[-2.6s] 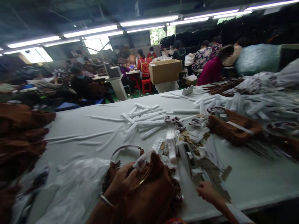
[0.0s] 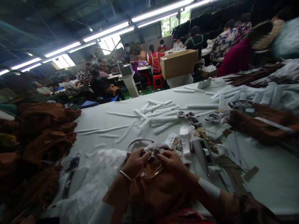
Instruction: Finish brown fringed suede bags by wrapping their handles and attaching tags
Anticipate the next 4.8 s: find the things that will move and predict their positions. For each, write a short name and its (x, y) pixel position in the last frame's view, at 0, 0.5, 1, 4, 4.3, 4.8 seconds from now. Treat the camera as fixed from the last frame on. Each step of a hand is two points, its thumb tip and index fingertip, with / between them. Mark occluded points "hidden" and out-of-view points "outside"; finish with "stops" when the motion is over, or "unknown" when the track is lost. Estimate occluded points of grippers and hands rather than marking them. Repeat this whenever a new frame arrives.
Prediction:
brown fringed suede bag with coiled strap: (158, 190) (156, 183) (166, 180) hidden hidden (201, 143)
left hand: (152, 153)/(152, 155) (142, 143)/(143, 147) (179, 122)/(175, 128) (124, 184)/(125, 185) (129, 163)/(128, 162) (139, 165)/(139, 164)
right hand: (156, 154)/(157, 159) (183, 189)/(182, 189) (185, 175)/(181, 167) (159, 167)/(160, 164) (153, 166)/(153, 160) unknown

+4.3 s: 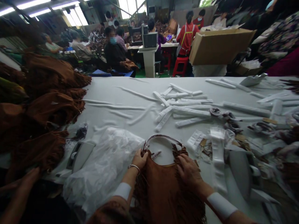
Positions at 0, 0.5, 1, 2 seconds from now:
brown fringed suede bag: (167, 190) (169, 191) (167, 192) (174, 182)
left hand: (147, 153)/(144, 151) (157, 159)/(158, 158) (154, 149)/(153, 148) (156, 156)/(152, 152)

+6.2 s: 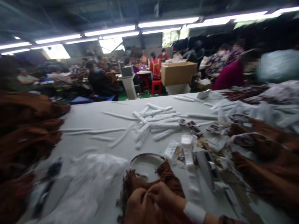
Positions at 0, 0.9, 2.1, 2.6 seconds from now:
brown fringed suede bag: (154, 196) (146, 199) (148, 186) (143, 194)
left hand: (147, 195)/(148, 197) (128, 173)/(130, 173) (129, 168)/(131, 171) (122, 169)/(125, 171)
right hand: (146, 198)/(146, 203) (136, 170)/(136, 172) (130, 169)/(129, 172) (131, 169)/(130, 172)

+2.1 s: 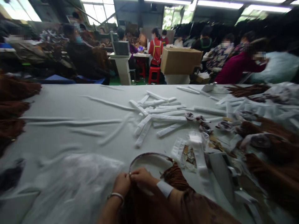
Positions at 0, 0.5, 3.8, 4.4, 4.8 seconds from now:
brown fringed suede bag: (156, 202) (151, 216) outside outside outside
left hand: (127, 174)/(130, 179) (118, 177)/(123, 179) (126, 187)/(126, 190) (130, 190)/(135, 187) (129, 183)/(131, 191)
right hand: (130, 179)/(129, 182) (131, 177)/(130, 181) (139, 177)/(140, 180) (130, 178)/(131, 185) (134, 184)/(138, 190)

